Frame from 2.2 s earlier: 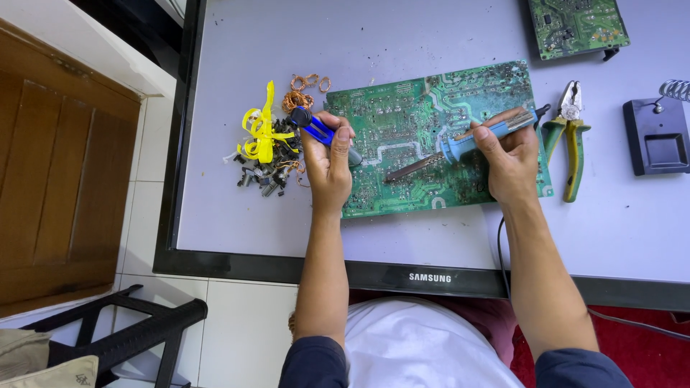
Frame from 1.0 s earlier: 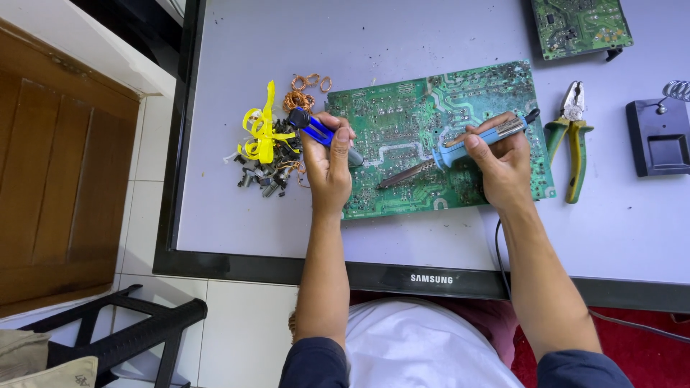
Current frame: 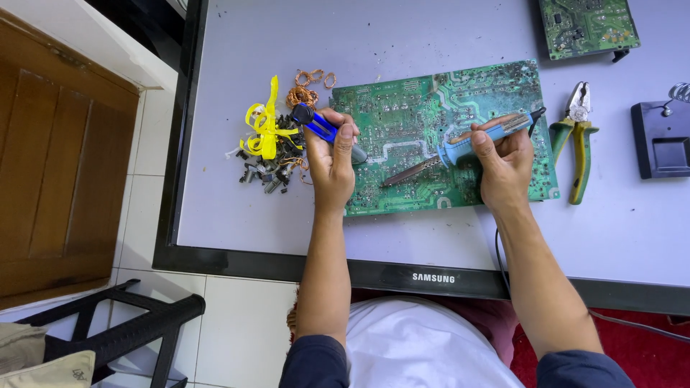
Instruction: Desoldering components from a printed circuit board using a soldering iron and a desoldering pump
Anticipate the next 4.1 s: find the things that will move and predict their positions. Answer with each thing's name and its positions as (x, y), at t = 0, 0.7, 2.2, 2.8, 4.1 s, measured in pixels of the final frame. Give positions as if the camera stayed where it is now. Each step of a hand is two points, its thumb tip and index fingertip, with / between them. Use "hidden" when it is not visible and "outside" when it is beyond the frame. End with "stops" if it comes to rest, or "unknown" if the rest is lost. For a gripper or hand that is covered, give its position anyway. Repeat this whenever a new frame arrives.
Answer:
light blue soldering iron: (461, 150) (462, 140) (462, 152) (461, 155) (467, 200)
right hand: (479, 132)/(487, 129) (483, 130)/(492, 124) (482, 138)/(491, 132) (472, 156)/(482, 143) (477, 208)/(494, 196)

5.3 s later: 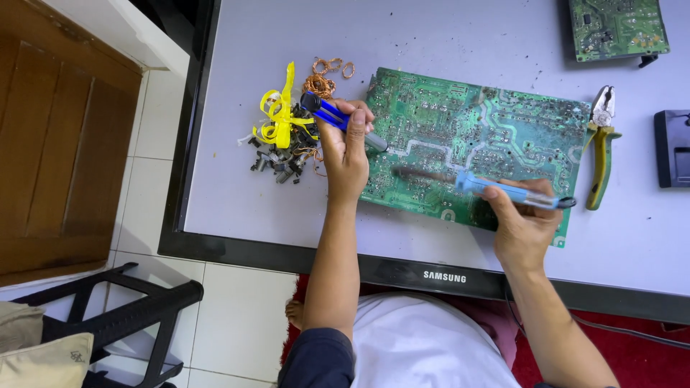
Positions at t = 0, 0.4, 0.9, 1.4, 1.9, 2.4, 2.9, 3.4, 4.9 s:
light blue soldering iron: (481, 186) (489, 180) (482, 177) (458, 158) (441, 165) (453, 159) (465, 162) (482, 169) (526, 151)
blue desoldering pump: (344, 122) (344, 122) (345, 128) (343, 135) (346, 138) (359, 129) (357, 130) (348, 150) (366, 141)
left hand: (358, 115)/(353, 114) (358, 116)/(355, 114) (354, 124)/(360, 120) (302, 133)/(357, 144) (317, 124)/(360, 148) (362, 123)/(381, 128) (361, 125)/(378, 124) (339, 141)/(353, 140) (340, 134)/(377, 150)
right hand: (492, 188)/(512, 193) (508, 175)/(524, 175) (495, 173)/(512, 171) (445, 155)/(463, 163) (429, 171)/(441, 164) (441, 160)/(451, 159) (454, 163)/(463, 160) (486, 175)/(493, 165) (547, 136)/(562, 147)

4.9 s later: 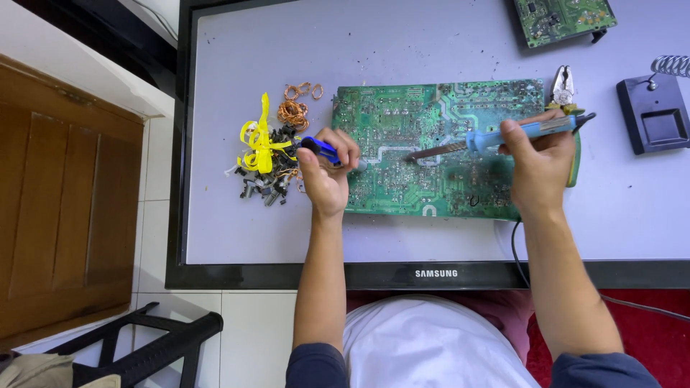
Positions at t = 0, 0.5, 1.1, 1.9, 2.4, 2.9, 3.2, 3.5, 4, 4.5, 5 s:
light blue soldering iron: (492, 139) (528, 144) (517, 143) (499, 140) (495, 148) (492, 147) (494, 148) (501, 148) (495, 148) (477, 155) (487, 145)
blue desoldering pump: (330, 154) (340, 145) (336, 147) (327, 161) (325, 162) (325, 161) (325, 162) (326, 163) (323, 162) (326, 157) (352, 147)
left hand: (303, 152)/(344, 161) (333, 137)/(356, 144) (334, 144)/(348, 143) (321, 158)/(339, 156) (321, 160)/(334, 156) (320, 158)/(338, 158) (319, 159)/(338, 157) (321, 161)/(335, 157) (318, 160)/(332, 157) (321, 154)/(336, 152) (373, 140)/(361, 133)
right hand: (508, 121)/(525, 130) (551, 117)/(557, 122) (533, 133)/(549, 124) (516, 128)/(530, 126) (512, 139)/(526, 131) (503, 139)/(520, 134) (509, 139)/(524, 135) (517, 140)/(533, 132) (507, 142)/(523, 133) (475, 162)/(491, 145) (483, 138)/(514, 136)

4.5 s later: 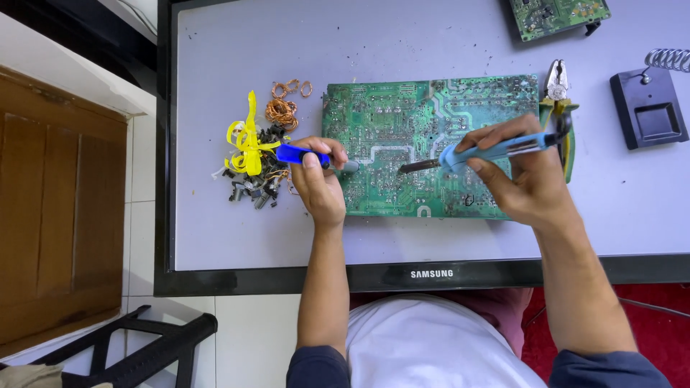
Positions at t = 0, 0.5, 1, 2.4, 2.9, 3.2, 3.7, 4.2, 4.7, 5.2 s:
light blue soldering iron: (472, 154) (481, 143) (490, 152) (492, 146) (492, 148) (488, 148) (488, 149) (484, 153) (482, 154) (459, 160)
blue desoldering pump: (316, 158) (343, 148) (361, 150) (356, 162) (356, 150) (350, 145) (336, 150) stops
left hand: (311, 156)/(326, 153) (364, 141)/(352, 133) (382, 143)/(372, 138) (345, 158)/(375, 178) (359, 145)/(376, 156) (353, 143)/(369, 146) (338, 147)/(354, 151) stops
right hand: (470, 161)/(486, 144) (477, 135)/(508, 133) (494, 148)/(510, 135) (504, 134)/(520, 130) (503, 139)/(520, 131) (499, 142)/(515, 132) (499, 141)/(516, 132) (496, 146)/(512, 136) (485, 150)/(510, 140) (447, 162)/(464, 147)

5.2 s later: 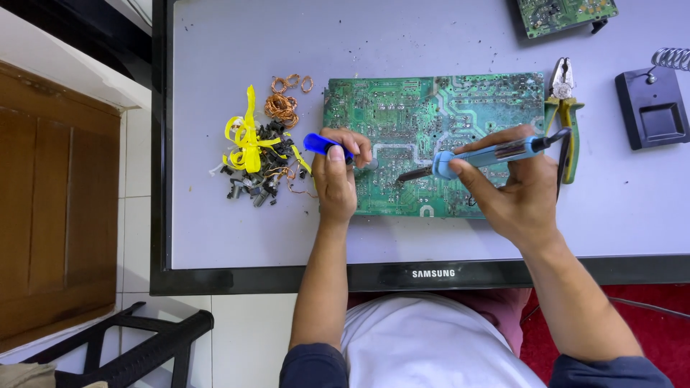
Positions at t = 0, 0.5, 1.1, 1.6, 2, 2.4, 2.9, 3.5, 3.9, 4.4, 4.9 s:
light blue soldering iron: (467, 161) (437, 176) (484, 144) (517, 142) (500, 155) (498, 158) (488, 158) (488, 156) (487, 154) (488, 155) (491, 158)
blue desoldering pump: (336, 151) (329, 154) (345, 157) (364, 159) (348, 152) (346, 159) (357, 158) (361, 145) (357, 151) (357, 148) (350, 155)
left hand: (339, 147)/(354, 153) (323, 149)/(339, 151) (366, 153)/(355, 146) (388, 160)/(383, 154) (368, 148)/(360, 140) (310, 171)/(362, 169) (351, 151)/(378, 171) (366, 145)/(386, 144) (360, 148)/(380, 150) (366, 149)/(381, 146) (353, 152)/(374, 147)
right hand: (454, 163)/(472, 147) (421, 182)/(422, 173) (493, 126)/(511, 130) (530, 129)/(547, 134) (511, 143)/(527, 141) (507, 149)/(528, 144) (497, 150)/(515, 145) (495, 148)/(515, 142) (496, 140)/(516, 143) (498, 140)/(521, 139) (503, 143)/(522, 147)

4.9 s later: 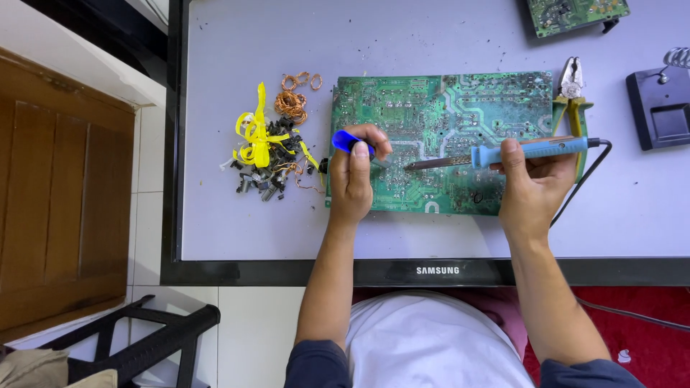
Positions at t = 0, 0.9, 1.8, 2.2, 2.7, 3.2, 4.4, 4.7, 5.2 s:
light blue soldering iron: (499, 154) (501, 155) (499, 154) (501, 161) (516, 151) (514, 151) (505, 152) (504, 157) (497, 157)
blue desoldering pump: (359, 148) (342, 148) (341, 147) (356, 154) (371, 154) (379, 153) (360, 145) (357, 146) (361, 153)
left hand: (362, 145)/(382, 141) (336, 143)/(352, 140) (337, 142)/(354, 140) (352, 148)/(368, 150) (372, 152)/(388, 153) (402, 153)/(400, 148) (365, 145)/(378, 151) (360, 145)/(375, 150) (363, 153)/(379, 157)
right hand: (511, 139)/(530, 143) (516, 144)/(528, 144) (506, 154)/(526, 141) (511, 172)/(525, 156) (530, 143)/(545, 131) (532, 143)/(548, 132) (513, 143)/(545, 135) (505, 153)/(543, 144) (488, 157)/(520, 148)

